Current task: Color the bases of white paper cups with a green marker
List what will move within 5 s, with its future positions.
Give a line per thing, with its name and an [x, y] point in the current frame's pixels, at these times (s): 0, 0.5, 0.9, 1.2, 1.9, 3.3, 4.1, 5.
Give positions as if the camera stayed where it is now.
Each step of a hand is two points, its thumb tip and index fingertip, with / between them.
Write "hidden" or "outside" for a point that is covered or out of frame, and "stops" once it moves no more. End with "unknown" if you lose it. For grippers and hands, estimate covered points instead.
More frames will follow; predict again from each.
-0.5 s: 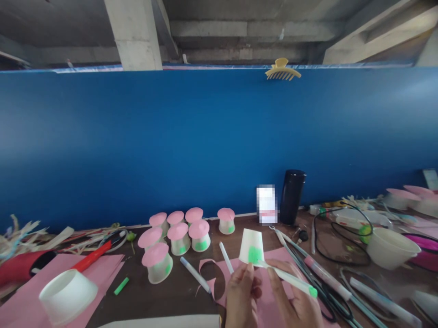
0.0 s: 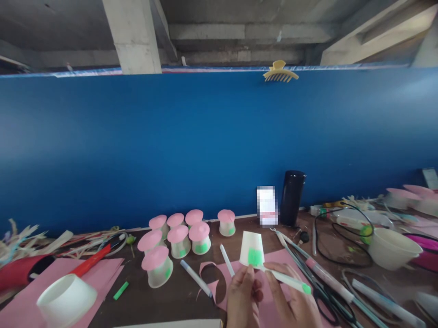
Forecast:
green marker with white barrel: [285, 279] [286, 279] [285, 280] [287, 279] [289, 278] [298, 277] [294, 276] [288, 275]
right hand: [269, 277]/[263, 268] [270, 277]/[263, 267] [269, 277]/[262, 267] [270, 278]/[265, 271] [272, 276]/[267, 266] [278, 273]/[275, 261] [275, 272]/[270, 261] [271, 274]/[267, 263]

